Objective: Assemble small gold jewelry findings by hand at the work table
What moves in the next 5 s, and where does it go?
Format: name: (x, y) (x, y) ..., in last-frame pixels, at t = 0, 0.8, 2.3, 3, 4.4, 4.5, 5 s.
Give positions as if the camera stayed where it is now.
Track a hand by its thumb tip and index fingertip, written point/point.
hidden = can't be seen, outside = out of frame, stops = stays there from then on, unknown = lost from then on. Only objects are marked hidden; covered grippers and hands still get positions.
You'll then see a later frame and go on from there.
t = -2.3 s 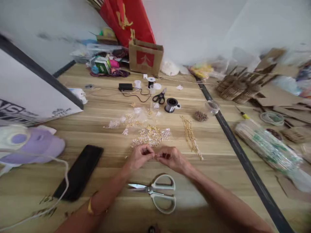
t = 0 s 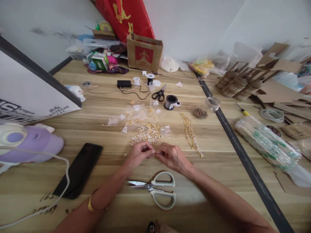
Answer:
right hand: (157, 155)/(156, 156) (157, 158)/(155, 158) (155, 153)/(157, 154) (156, 150)/(155, 149) (157, 149)/(158, 152) stops

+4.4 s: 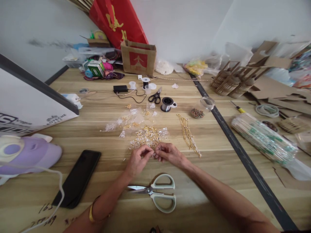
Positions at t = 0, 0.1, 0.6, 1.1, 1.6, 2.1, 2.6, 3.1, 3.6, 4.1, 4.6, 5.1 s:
right hand: (154, 152)/(156, 154) (154, 152)/(156, 155) (155, 152)/(157, 156) (155, 153)/(157, 156) (158, 155)/(161, 157) (159, 152)/(160, 154) (159, 152)/(161, 154) (158, 153)/(156, 154) (156, 161)/(154, 162) (155, 157)/(154, 158) (156, 156)/(155, 159) (156, 154)/(156, 157)

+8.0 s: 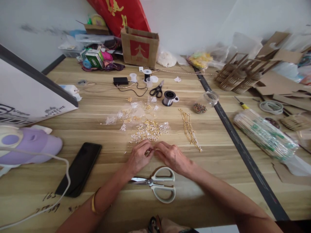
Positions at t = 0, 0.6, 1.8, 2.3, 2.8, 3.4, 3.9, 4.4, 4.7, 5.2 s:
left hand: (153, 150)/(154, 152) (153, 148)/(154, 151) (154, 149)/(154, 149) (155, 149)/(157, 150) (154, 149)/(156, 151) (154, 149)/(156, 150) (153, 148)/(156, 151) (154, 147)/(154, 146) (155, 148)/(155, 147) (153, 148)/(155, 150)

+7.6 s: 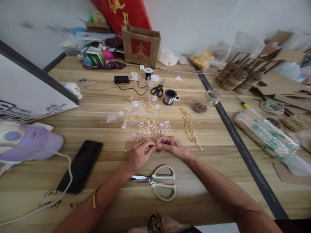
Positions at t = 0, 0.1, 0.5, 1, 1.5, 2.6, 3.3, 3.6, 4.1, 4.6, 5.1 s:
small gold beaded jewelry piece on thin wire: (157, 148) (157, 148) (157, 148) (156, 148) (158, 147) (157, 147) (155, 144) (154, 145) (152, 145) (152, 143) (155, 143)
left hand: (154, 146)/(156, 148) (154, 146)/(156, 148) (154, 146)/(156, 147) (154, 147)/(155, 150) (155, 146)/(156, 147) (154, 147)/(155, 150) (154, 144)/(152, 147) (154, 142)/(151, 146) (151, 141)/(151, 146) (150, 140)/(149, 144) (150, 145)/(151, 147)
right hand: (157, 146)/(157, 148) (157, 146)/(157, 148) (157, 146)/(158, 148) (156, 146)/(157, 149) (157, 145)/(158, 147) (156, 146)/(157, 148) (159, 143)/(159, 146) (159, 143)/(160, 145) (159, 141)/(160, 144) (160, 142)/(161, 145) (161, 139)/(162, 142)

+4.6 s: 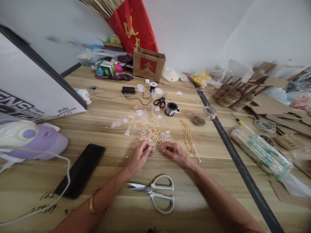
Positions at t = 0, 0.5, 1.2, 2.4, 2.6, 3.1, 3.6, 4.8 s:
left hand: (152, 147)/(151, 151) (152, 153)/(152, 155) (157, 149)/(154, 155) (157, 150)/(156, 154) (158, 151)/(157, 156) (155, 148)/(156, 152) (158, 151)/(155, 154) (158, 155)/(155, 152)
right hand: (161, 150)/(162, 154) (163, 147)/(163, 151) (163, 146)/(163, 150) (162, 149)/(162, 153) (162, 149)/(162, 154) (163, 148)/(163, 153) (164, 149)/(164, 154) (157, 156)/(157, 156)

